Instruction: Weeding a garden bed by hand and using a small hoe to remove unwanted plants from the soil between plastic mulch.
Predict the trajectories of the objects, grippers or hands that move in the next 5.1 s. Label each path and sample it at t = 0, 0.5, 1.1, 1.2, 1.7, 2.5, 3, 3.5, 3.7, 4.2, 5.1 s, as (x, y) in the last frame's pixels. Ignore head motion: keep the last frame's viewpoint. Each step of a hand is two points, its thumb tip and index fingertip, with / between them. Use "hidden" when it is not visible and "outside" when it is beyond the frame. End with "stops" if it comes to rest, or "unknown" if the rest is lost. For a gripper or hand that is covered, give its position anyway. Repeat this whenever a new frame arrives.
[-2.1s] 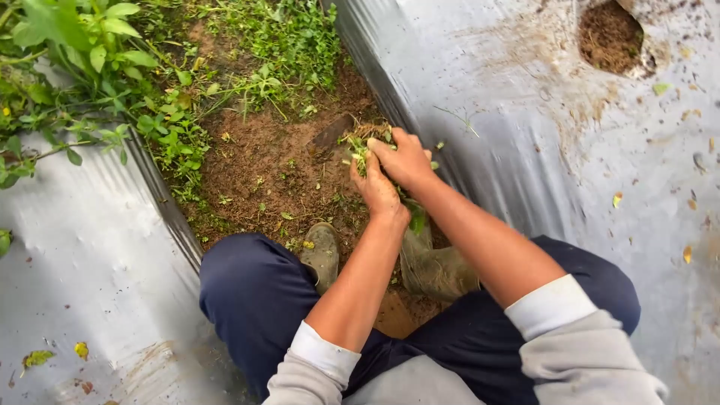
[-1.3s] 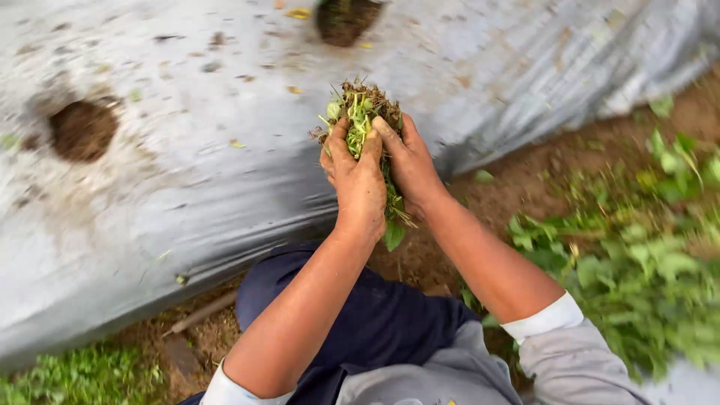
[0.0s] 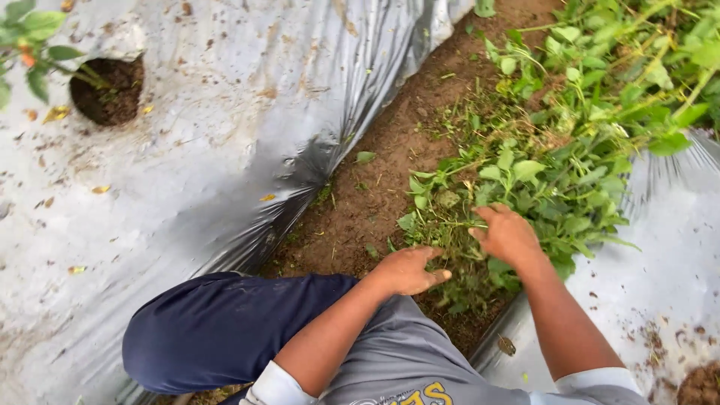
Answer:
left hand: (451, 269)/(441, 249) (245, 290)/(255, 240) outside outside outside outside outside outside outside (377, 381)/(382, 371) outside
right hand: (472, 234)/(474, 213) (356, 214)/(339, 204) outside outside outside outside outside outside outside outside outside

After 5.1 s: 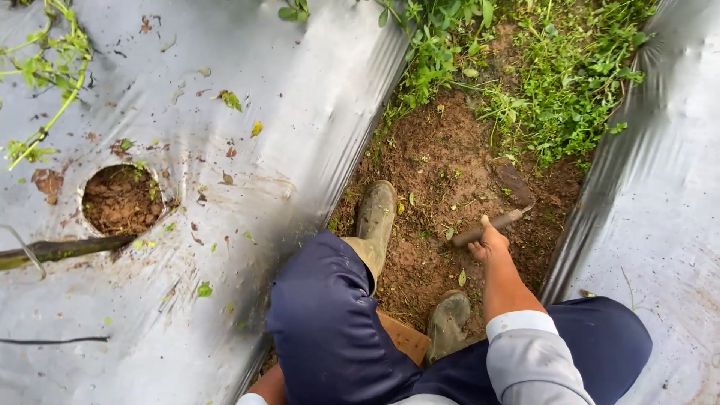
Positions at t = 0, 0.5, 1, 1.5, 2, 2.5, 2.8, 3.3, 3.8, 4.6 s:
small hoe with wooden handle: (506, 214) (503, 209) (504, 214) (447, 176) (429, 162) (431, 168) (437, 174) (420, 166) (433, 173) (424, 184)
small wooden stool: (403, 336) (402, 332) (398, 309) stops
left hand: (355, 276)/(354, 266) (340, 241)/(340, 231) (365, 190)/(360, 194) (409, 111)/(407, 108) (406, 111)/(397, 115) (415, 102)/(408, 107) (404, 110)/(399, 108) (401, 108)/(397, 111) (408, 103)/(403, 109) (397, 120)/(392, 120)
right hand: (480, 214)/(491, 234) (498, 197)/(484, 214) (492, 190)/(487, 200) (434, 160)/(436, 167) (419, 145)/(423, 153) (413, 151)/(418, 157) (421, 153)/(425, 159) (411, 156)/(417, 161) (416, 154)/(421, 160) (405, 173)/(411, 179)

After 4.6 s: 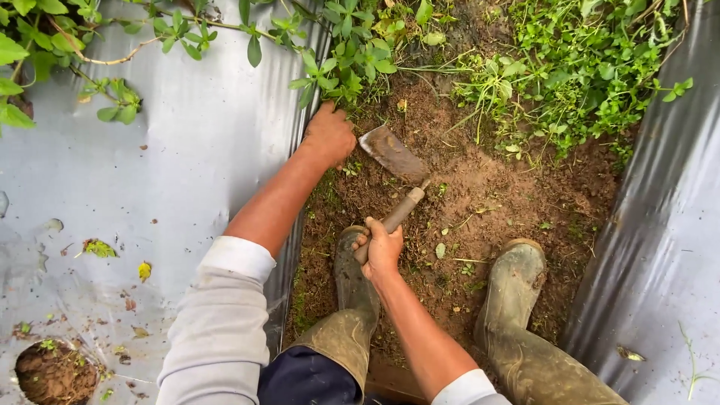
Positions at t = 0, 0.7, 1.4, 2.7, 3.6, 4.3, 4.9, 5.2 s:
small hoe with wooden handle: (409, 196) (406, 194) (404, 208) (389, 196) (416, 179) (414, 175) (381, 161) (382, 158)
left hand: (344, 147)/(340, 146) (349, 138)/(343, 141) (339, 149)/(329, 153) (334, 117)/(328, 124) (338, 113)/(336, 111) (338, 91)/(339, 87) (331, 98)/(339, 100) (326, 97)/(328, 98)
right hand: (368, 221)/(378, 223) (368, 219)/(380, 220) (364, 230)/(374, 233) (351, 223)/(362, 226) (371, 192)/(383, 198) (369, 189)/(379, 193) (345, 174)/(353, 177) (343, 170)/(352, 176)

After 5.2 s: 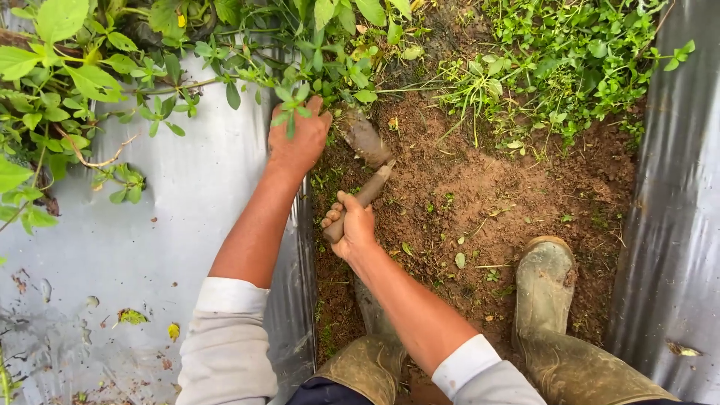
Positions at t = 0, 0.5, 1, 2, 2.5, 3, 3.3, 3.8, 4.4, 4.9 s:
small hoe with wooden handle: (376, 178) (365, 177) (365, 183) (364, 192) (398, 189) (363, 189) (403, 180) (442, 175) (478, 181) (478, 172)
small handful of thin green weeds: (343, 104) (343, 104) (332, 110) (333, 114) (324, 111) (313, 91) (329, 84) (366, 60) (386, 115) (402, 130)
left hand: (315, 126)/(318, 127) (284, 107)/(300, 110) (299, 103)/(304, 111) (314, 105)/(309, 125) (302, 123)/(313, 105) (286, 104)/(285, 82) (305, 92)/(298, 78) (341, 76)/(343, 63) (385, 138)/(380, 110) (382, 138)/(381, 142)
right hand: (339, 197)/(350, 201) (332, 196)/(335, 206) (334, 197)/(337, 207) (340, 212)/(345, 222) (355, 211)/(361, 215) (338, 220)/(345, 223) (372, 202)/(378, 209) (401, 193)/(408, 195) (432, 195)/(443, 198) (432, 192)/(441, 193)

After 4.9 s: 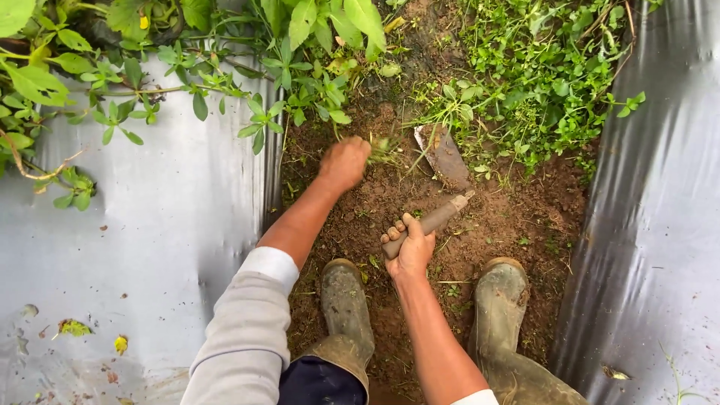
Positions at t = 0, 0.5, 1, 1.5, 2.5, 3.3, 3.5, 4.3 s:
small hoe with wooden handle: (450, 201) (440, 202) (459, 182) (462, 171) (459, 193) (434, 167) (428, 167) (458, 163)
small handful of thin green weeds: (380, 151) (373, 163) (388, 136) (387, 58) (372, 217) (387, 173) (394, 157) (397, 188)
left hand: (359, 158)/(359, 161) (337, 173)/(348, 133) (351, 142)/(356, 141) (352, 85)/(348, 46) (348, 217)/(367, 197) (361, 161)/(363, 160) (367, 155)/(365, 146) (376, 192)/(375, 183)
right hand: (405, 218)/(414, 219) (396, 219)/(406, 222) (410, 201)/(420, 207) (413, 193)/(424, 200) (415, 211)/(426, 215) (395, 204)/(408, 199) (396, 204)/(409, 201) (413, 195)/(425, 193)

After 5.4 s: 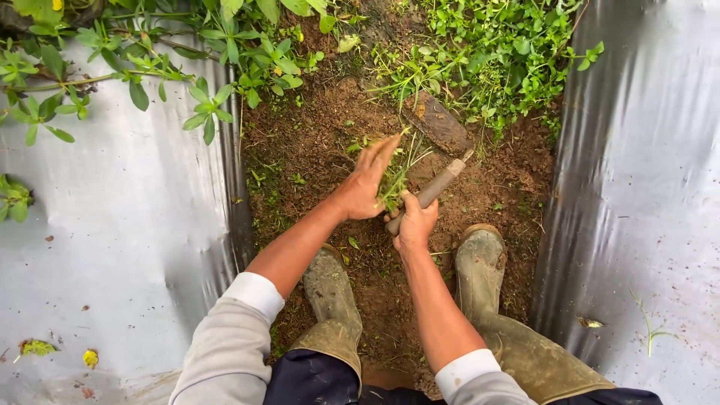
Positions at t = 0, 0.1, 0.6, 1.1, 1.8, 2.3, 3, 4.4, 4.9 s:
small hoe with wooden handle: (449, 168) (450, 170) (449, 170) (450, 170) (450, 169) (452, 173) (423, 245) (382, 121) (343, 111)
small handful of thin green weeds: (398, 178) (402, 180) (380, 172) (390, 182) (347, 141) (347, 164) (347, 164) hidden hidden
left hand: (374, 197)/(396, 135) (390, 201)/(408, 144) (346, 177)/(366, 125) (425, 206)/(432, 164) (345, 165)/(344, 141) (346, 188)/(339, 144) (261, 203)/(269, 189) (287, 100)/(294, 90) (264, 101)/(283, 67)
right hand: (406, 192)/(417, 194) (407, 194)/(419, 193) (406, 195)/(417, 196) (408, 194)/(419, 196) (409, 198)/(420, 199) (416, 193)/(429, 192) (384, 251)/(390, 261) (341, 147)/(355, 145) (308, 138)/(320, 136)

